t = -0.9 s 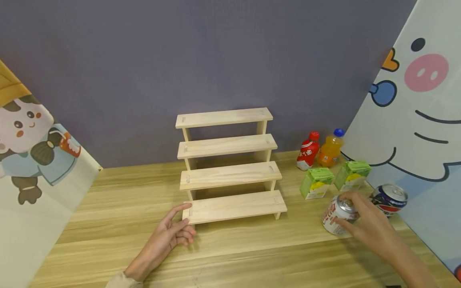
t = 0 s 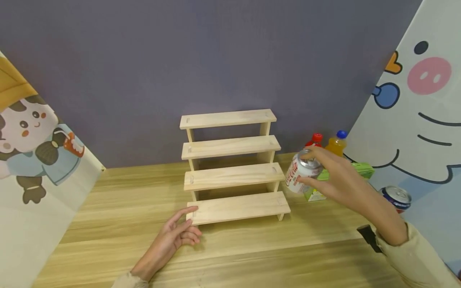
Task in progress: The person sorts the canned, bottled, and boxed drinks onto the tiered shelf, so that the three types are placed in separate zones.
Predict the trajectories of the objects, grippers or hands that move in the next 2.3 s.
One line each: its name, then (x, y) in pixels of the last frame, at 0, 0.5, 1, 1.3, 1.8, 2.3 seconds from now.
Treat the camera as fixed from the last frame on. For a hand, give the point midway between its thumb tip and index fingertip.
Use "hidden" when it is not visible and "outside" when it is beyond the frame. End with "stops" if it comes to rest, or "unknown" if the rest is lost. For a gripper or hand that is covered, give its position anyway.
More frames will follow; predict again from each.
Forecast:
silver Diet Coke can: (303, 171) (263, 135) (237, 115) (222, 107) (206, 103) (207, 104)
right hand: (304, 171) (261, 130) (232, 109) (216, 100) (199, 91) (198, 91)

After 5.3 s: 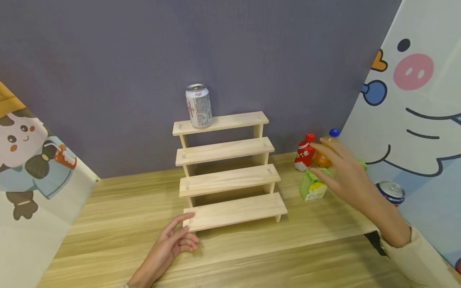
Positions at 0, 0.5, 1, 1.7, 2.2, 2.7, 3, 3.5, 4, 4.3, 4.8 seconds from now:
blue Pepsi can: (390, 194) (390, 194) (390, 194) (377, 196) (378, 197) (369, 186) (360, 178) (344, 162) (321, 140) (302, 127) (262, 107)
right hand: (315, 159) (362, 171) (383, 178) (387, 193) (385, 195) (373, 183) (365, 175) (347, 159) (322, 138) (303, 123) (261, 99)

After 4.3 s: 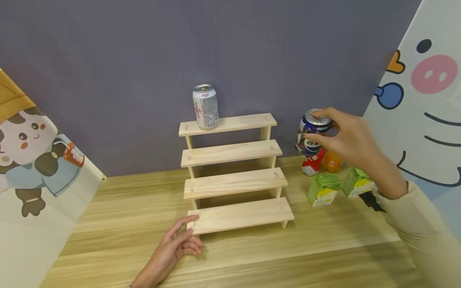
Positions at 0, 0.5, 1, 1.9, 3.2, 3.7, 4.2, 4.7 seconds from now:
blue Pepsi can: (313, 133) (272, 111) (254, 101) stops
right hand: (313, 127) (270, 101) (249, 88) (253, 89) (280, 106) (299, 130) (322, 172) (327, 184)

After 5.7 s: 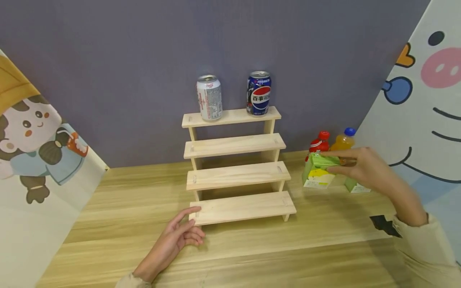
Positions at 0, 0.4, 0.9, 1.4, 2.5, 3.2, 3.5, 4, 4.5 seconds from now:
green and yellow juice carton: (320, 170) (300, 153) (255, 134) (224, 131) (215, 131) stops
right hand: (328, 165) (308, 147) (260, 125) (225, 120) (217, 119) (229, 123) (249, 136) (290, 149) (332, 149)

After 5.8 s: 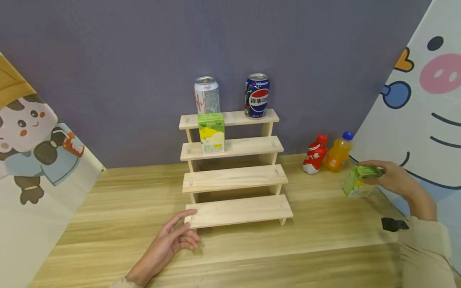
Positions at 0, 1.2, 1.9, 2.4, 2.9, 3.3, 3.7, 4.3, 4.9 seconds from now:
green and yellow juice carton: (362, 181) (341, 162) (296, 136) (269, 131) (256, 130) stops
right hand: (365, 172) (353, 155) (303, 126) (271, 119) (256, 118) (256, 116) (257, 116) (265, 117) (298, 130)

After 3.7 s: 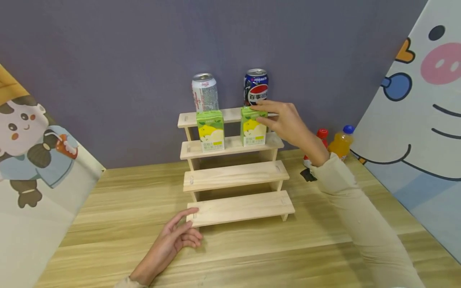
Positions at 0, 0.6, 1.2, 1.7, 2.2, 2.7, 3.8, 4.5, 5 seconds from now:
small red bottle: (319, 142) (319, 142) (319, 142) (319, 142) (316, 150) (314, 150) (306, 149) hidden (257, 155)
right hand: (256, 113) (264, 114) (298, 126) (320, 132) (320, 139) (320, 140) (314, 137) (301, 132) (270, 136)

